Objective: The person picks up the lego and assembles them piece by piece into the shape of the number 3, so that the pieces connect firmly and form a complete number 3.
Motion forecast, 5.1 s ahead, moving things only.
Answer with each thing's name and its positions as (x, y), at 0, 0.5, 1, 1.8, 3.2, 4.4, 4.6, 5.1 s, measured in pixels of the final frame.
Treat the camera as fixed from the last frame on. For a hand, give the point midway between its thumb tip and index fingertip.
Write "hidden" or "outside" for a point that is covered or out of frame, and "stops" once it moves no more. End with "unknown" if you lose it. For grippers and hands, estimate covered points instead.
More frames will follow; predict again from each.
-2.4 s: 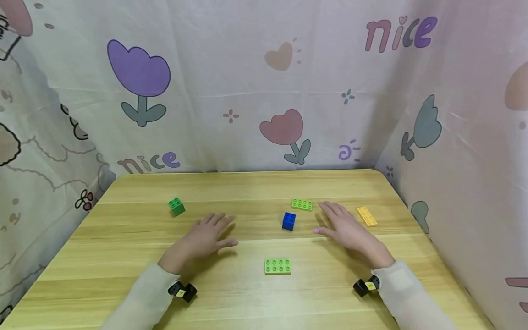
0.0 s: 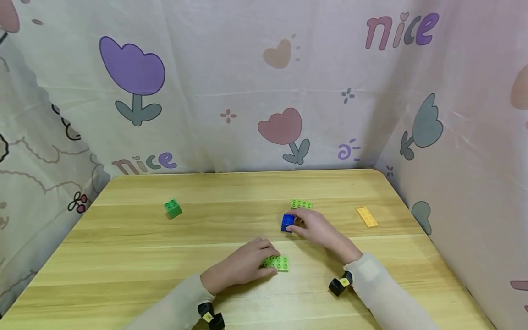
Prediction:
lime green flat lego plate: (276, 263) (271, 253) (268, 248) (267, 249) (265, 248) stops
blue square lego brick: (288, 223) (288, 224) (287, 223) (281, 234) (276, 243) stops
left hand: (274, 266) (269, 256) (266, 252) stops
right hand: (282, 222) (282, 223) (281, 223) (273, 235) (268, 246) stops

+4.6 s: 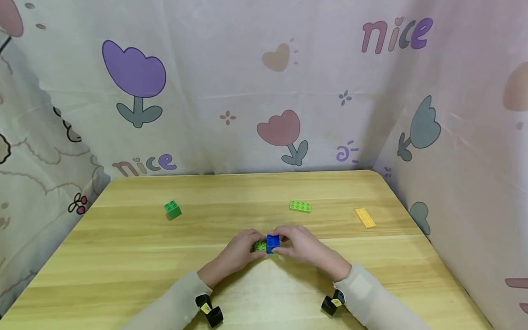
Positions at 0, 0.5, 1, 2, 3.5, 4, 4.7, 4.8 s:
right hand: (266, 246) (265, 247) (266, 246) (282, 229) (359, 215) (362, 220) stops

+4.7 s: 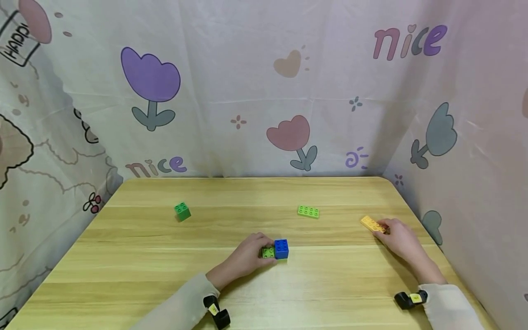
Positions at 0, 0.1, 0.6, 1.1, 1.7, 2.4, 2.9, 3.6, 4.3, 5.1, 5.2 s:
yellow flat lego plate: (373, 225) (372, 225) (366, 224) (355, 224) (342, 223) (317, 225) (299, 230) (283, 242) (277, 244) stops
right hand: (374, 230) (374, 230) (367, 229) (355, 227) (342, 227) (316, 228) (297, 234) (283, 246) (277, 247) stops

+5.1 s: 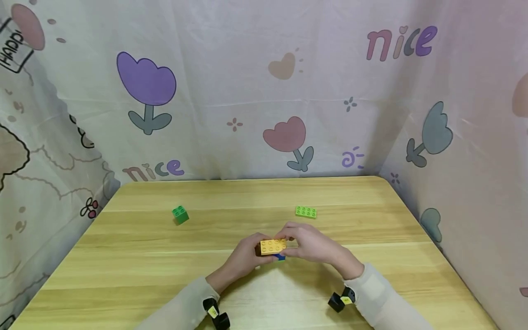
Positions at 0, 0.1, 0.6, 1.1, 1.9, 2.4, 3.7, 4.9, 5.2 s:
left hand: (271, 254) (272, 254) (272, 254) (272, 254) (272, 254) (273, 256) (260, 247) (206, 210) (193, 208)

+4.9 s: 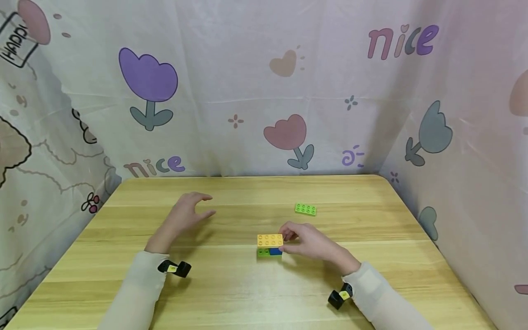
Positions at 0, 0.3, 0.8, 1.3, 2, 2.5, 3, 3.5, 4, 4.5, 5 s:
dark green square lego brick: (182, 209) (182, 209) (182, 209) (182, 209) (194, 204) (207, 203) (223, 206) (237, 212) (255, 220) (268, 225) (276, 231)
left hand: (206, 206) (194, 204) (180, 205) (177, 207) (189, 202) (202, 201) (219, 205) (235, 212) (253, 221) (266, 227) (274, 233)

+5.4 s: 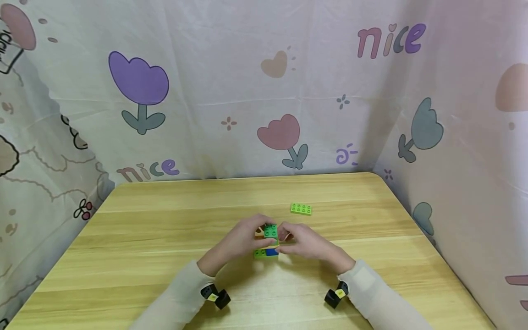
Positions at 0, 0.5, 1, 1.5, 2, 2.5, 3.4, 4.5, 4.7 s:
right hand: (272, 247) (273, 248) (272, 248) (273, 249) (274, 241) (290, 217) (298, 210) stops

